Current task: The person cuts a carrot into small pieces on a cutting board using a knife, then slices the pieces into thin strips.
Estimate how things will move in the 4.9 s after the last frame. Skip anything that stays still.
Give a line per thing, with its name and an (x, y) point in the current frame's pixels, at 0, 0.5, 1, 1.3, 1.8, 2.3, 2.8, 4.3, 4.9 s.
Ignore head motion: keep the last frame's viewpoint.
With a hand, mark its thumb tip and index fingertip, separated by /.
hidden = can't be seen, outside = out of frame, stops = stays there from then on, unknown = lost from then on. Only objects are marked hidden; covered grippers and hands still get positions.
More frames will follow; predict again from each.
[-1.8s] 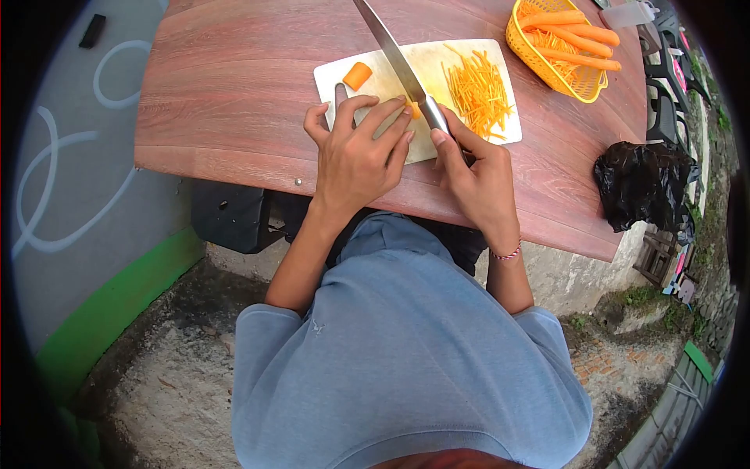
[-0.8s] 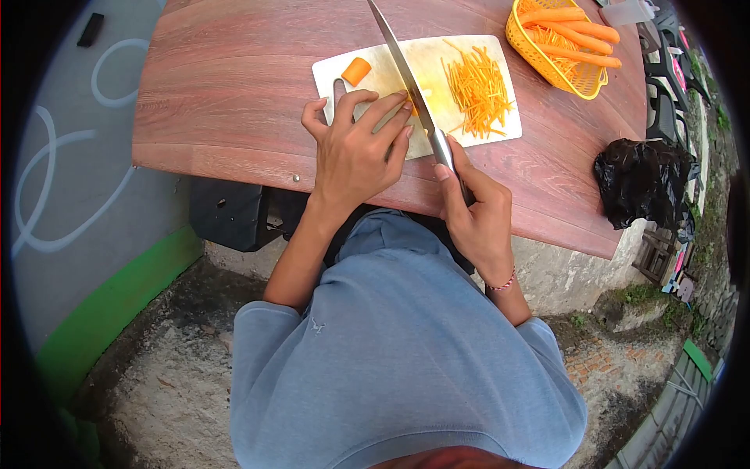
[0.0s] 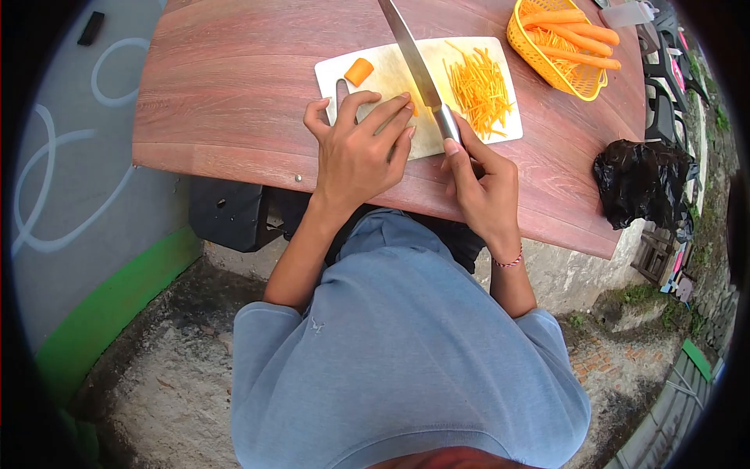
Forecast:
steel kitchen knife: (427, 87) (422, 106) (410, 75) (432, 75) (422, 100) (419, 109) (427, 75) (424, 77) (420, 100)
right hand: (446, 145)/(448, 120) (439, 167)/(442, 143) (427, 127)/(434, 104) (448, 129)/(450, 108) (441, 159)/(442, 134) (432, 174)/(441, 143) (442, 129)/(446, 110) (441, 129)/(444, 108) (436, 159)/(440, 134)

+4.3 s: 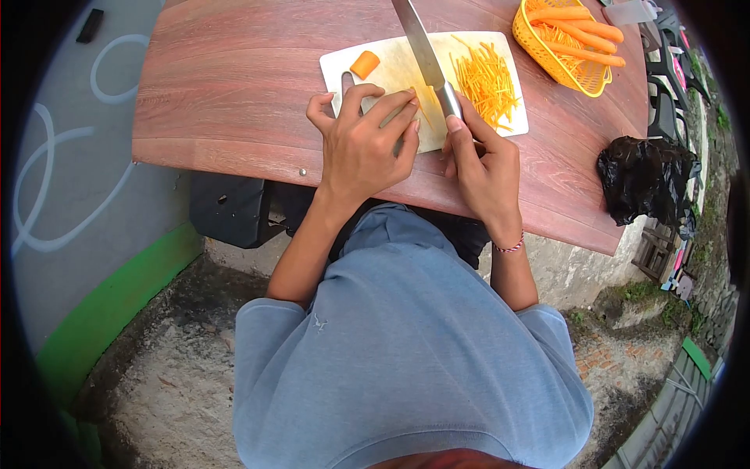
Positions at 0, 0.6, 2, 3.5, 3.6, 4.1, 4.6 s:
steel kitchen knife: (431, 70) (427, 93) (425, 110) (463, 93) (447, 96) (444, 93) (426, 89)
short thick carrot chunk: (364, 64) (364, 64) (364, 64) (364, 64) (364, 64) (401, 89) (404, 90)
left hand: (412, 125)/(411, 109) (412, 126)/(410, 108) (400, 119)/(401, 111) (345, 75)/(360, 36) (348, 78)/(363, 42) (404, 104)/(397, 79) (400, 103)/(400, 85)
right hand: (449, 123)/(451, 102) (443, 153)/(447, 127) (445, 165)/(441, 135) (481, 163)/(485, 132) (472, 164)/(475, 133) (464, 160)/(472, 111) (447, 166)/(450, 108)

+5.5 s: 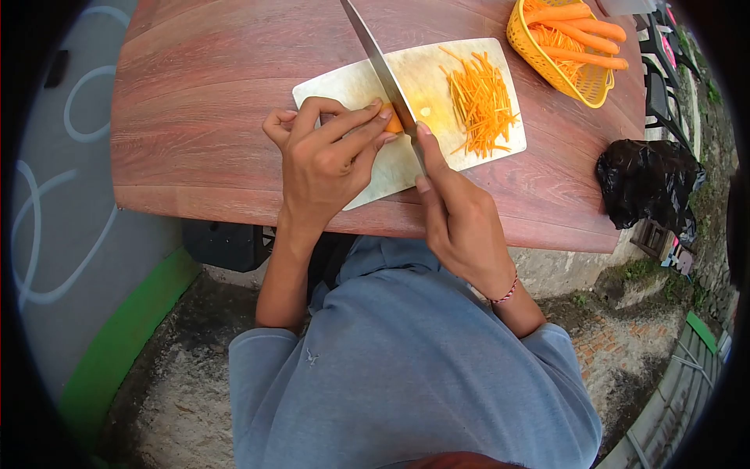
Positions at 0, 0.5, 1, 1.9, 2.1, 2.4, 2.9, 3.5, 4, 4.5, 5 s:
steel kitchen knife: (397, 101) (417, 120) (414, 133) (410, 120) (410, 122) (411, 133) (397, 93) (406, 122) (408, 126) (395, 102) (411, 120)
right hand: (419, 184)/(423, 120) (447, 185)/(444, 159) (439, 203)/(443, 176) (430, 181)/(432, 161) (431, 183)/(434, 162) (429, 197)/(435, 170) (417, 141)/(420, 129) (429, 186)/(430, 164) (424, 192)/(431, 167) (414, 154)/(419, 137) (432, 182)/(431, 159)

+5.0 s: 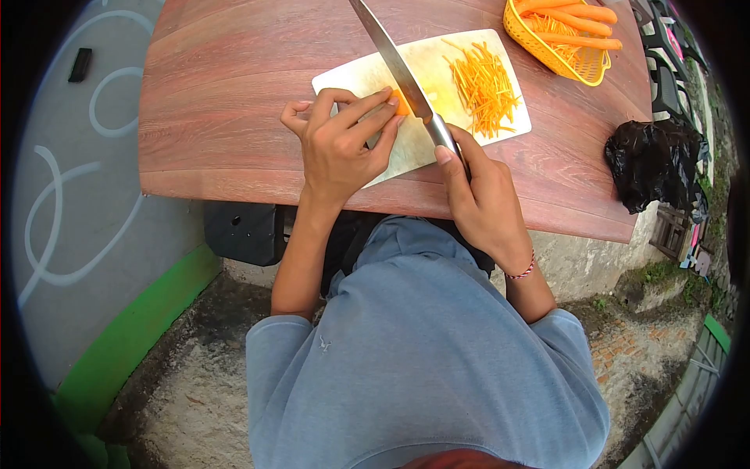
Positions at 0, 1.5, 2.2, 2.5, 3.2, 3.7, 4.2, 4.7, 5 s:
steel kitchen knife: (417, 98) (399, 83) (414, 106) (412, 107) (398, 84) (414, 106) (412, 109) (403, 95) (416, 82)
right hand: (439, 152)/(439, 135) (414, 131)/(424, 117) (433, 163)/(437, 143) (430, 166)/(436, 145) (414, 130)/(425, 118) (436, 159)/(437, 143) (428, 167)/(433, 147) (421, 142)/(428, 130) (437, 128)/(437, 116)

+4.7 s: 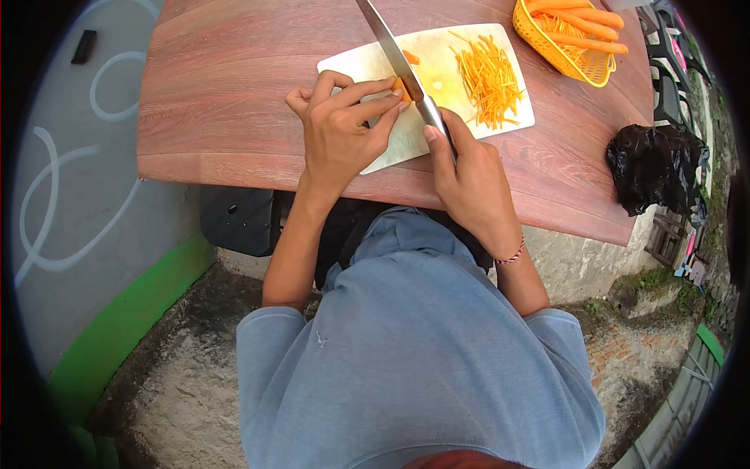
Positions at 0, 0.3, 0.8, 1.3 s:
steel kitchen knife: (411, 83) (425, 71) (420, 96) (419, 99)
right hand: (428, 130)/(434, 119) (444, 117)/(444, 107) (443, 150)/(442, 134) (437, 157)/(440, 136)

